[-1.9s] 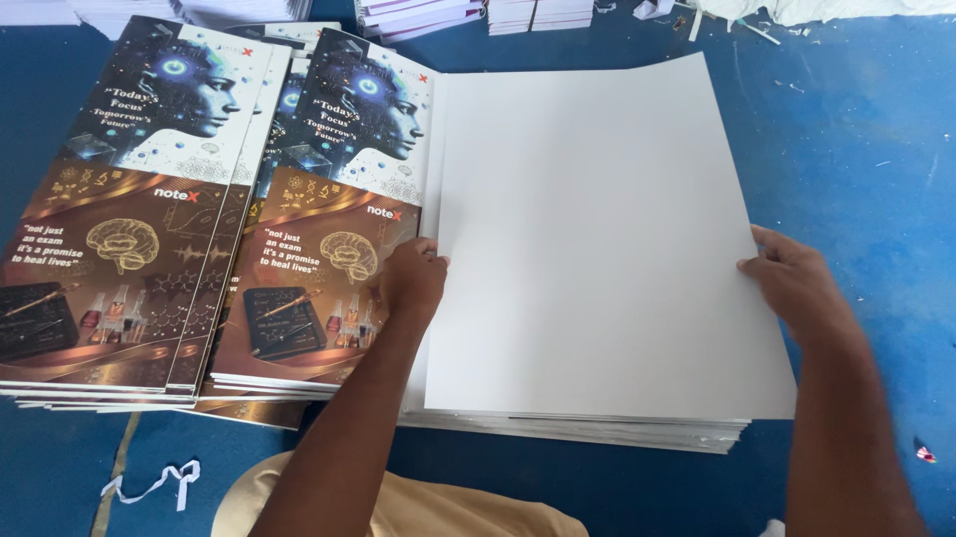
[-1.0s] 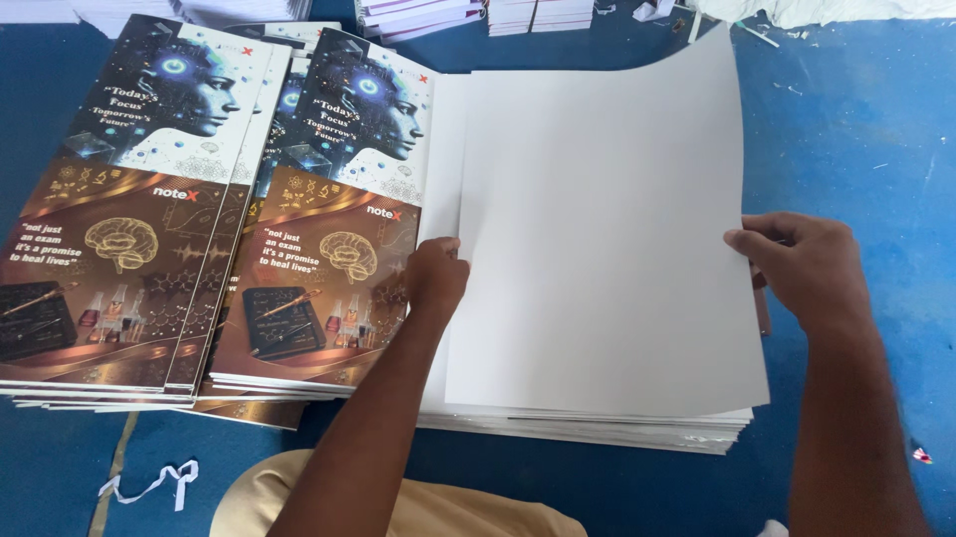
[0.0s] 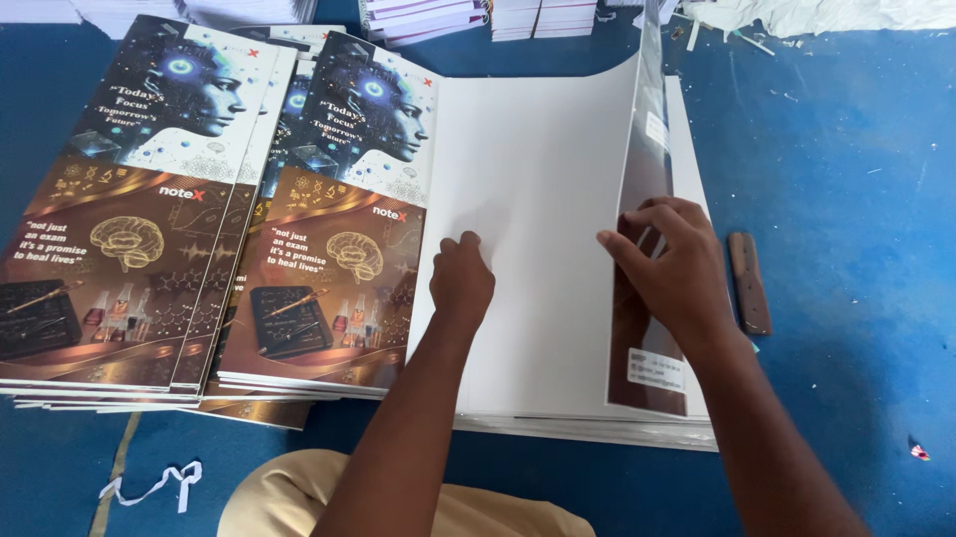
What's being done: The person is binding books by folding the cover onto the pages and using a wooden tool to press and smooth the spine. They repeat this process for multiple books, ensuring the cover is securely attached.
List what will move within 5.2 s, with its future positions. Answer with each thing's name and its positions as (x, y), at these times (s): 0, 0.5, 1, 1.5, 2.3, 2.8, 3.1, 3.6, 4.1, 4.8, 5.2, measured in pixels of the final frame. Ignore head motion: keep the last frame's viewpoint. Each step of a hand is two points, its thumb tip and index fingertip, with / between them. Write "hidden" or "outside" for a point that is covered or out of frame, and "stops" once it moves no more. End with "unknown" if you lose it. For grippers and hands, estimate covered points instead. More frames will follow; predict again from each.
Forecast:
printed notebook cover with white pages: (590, 239) (588, 224) (574, 213) (563, 213) (560, 221) (558, 225) (557, 228) stops
left hand: (478, 265)/(473, 242) (476, 266)/(487, 245) (485, 261)/(492, 257) (498, 217)/(496, 256) (515, 240)/(487, 242) (508, 237)/(490, 241) (507, 243)/(480, 231) (499, 253)/(477, 227) (494, 253)/(473, 224) (480, 248)/(473, 220) (494, 240)/(497, 222)
right hand: (608, 239)/(630, 225) (586, 245)/(585, 223) (539, 253)/(539, 237) (525, 262)/(525, 244) (571, 220)/(586, 186) (573, 220)/(601, 176) (566, 227)/(593, 181) (559, 232)/(586, 185) (556, 234)/(583, 187) (552, 236)/(578, 191) (551, 240)/(574, 195)

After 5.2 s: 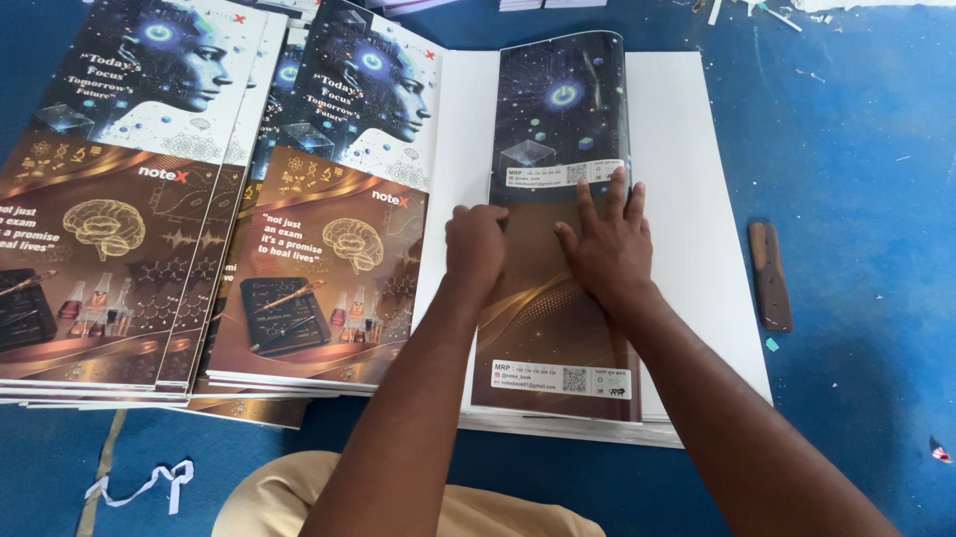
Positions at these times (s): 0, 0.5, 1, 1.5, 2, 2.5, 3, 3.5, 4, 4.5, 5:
dark wooden pressing tool: (771, 276) (771, 276) (771, 276) (771, 276) (771, 276) (766, 274) (767, 272) (656, 240) (623, 279) (632, 237) (628, 195)
left hand: (497, 227)/(501, 207) (521, 250)/(517, 233) (539, 285)/(539, 202) (543, 285)/(559, 207) (555, 297)/(558, 208) (557, 297)/(558, 208) unknown
right hand: (557, 227)/(582, 180) (559, 229)/(584, 187) (560, 229)/(592, 188) (579, 225)/(601, 189) (685, 216)/(691, 200) (767, 250)/(787, 242) (757, 265)/(777, 265) (658, 253)/(641, 224) (629, 289)/(612, 259) (639, 247)/(624, 217) (636, 207)/(622, 182)

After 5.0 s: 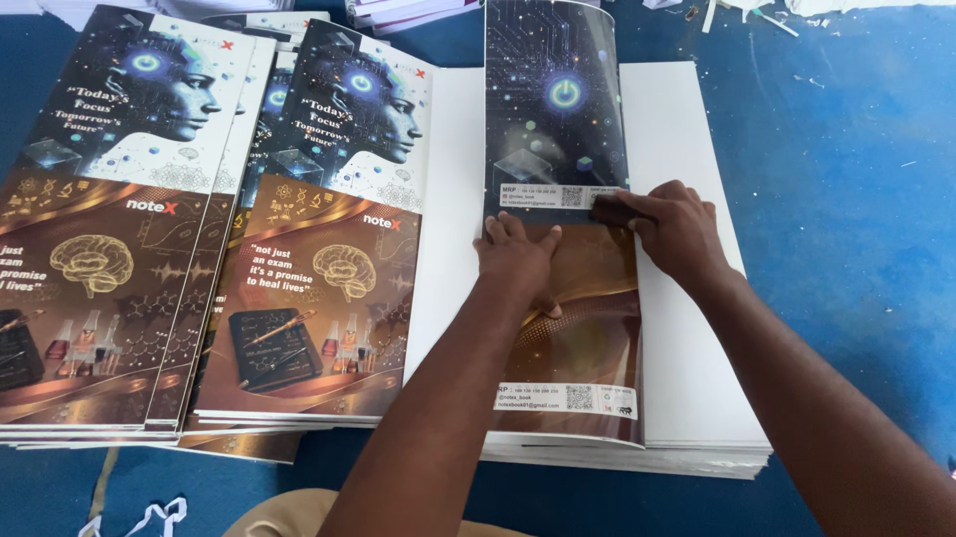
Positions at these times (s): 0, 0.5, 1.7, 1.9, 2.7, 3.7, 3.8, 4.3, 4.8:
dark wooden pressing tool: (627, 215) (624, 181) (621, 123) (620, 118) (617, 90) (612, 66) (613, 66) (615, 77) (615, 98)
right hand: (636, 222)/(621, 196) (633, 194)/(625, 166) (630, 142)/(628, 114) (629, 138)/(628, 111) (626, 116)/(628, 89) (623, 89)/(630, 63) (623, 89)/(628, 64) (623, 102)/(626, 75) (622, 117)/(623, 92)

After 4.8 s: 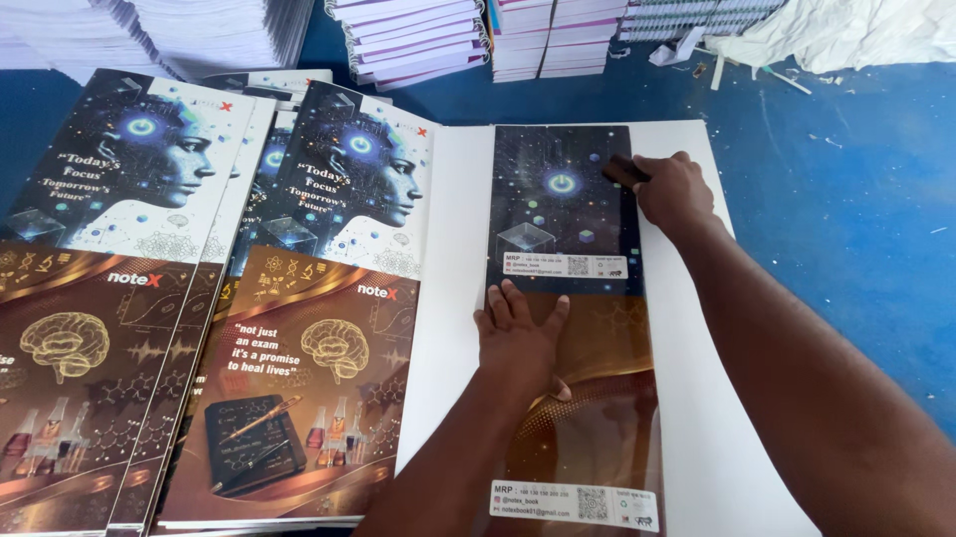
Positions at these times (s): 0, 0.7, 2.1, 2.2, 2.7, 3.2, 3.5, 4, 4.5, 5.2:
dark wooden pressing tool: (632, 176) (632, 207) (631, 256) (631, 258) (628, 281) (627, 301) (629, 313) (629, 341) (633, 366) (634, 401)
right hand: (636, 185)/(637, 158) (639, 215)/(635, 189) (639, 263)/(631, 233) (639, 266)/(631, 235) (640, 289)/(627, 257) (640, 310)/(626, 278) (639, 322)/(626, 289) (644, 348)/(625, 316) (647, 374)/(626, 341) (651, 409)/(630, 381)

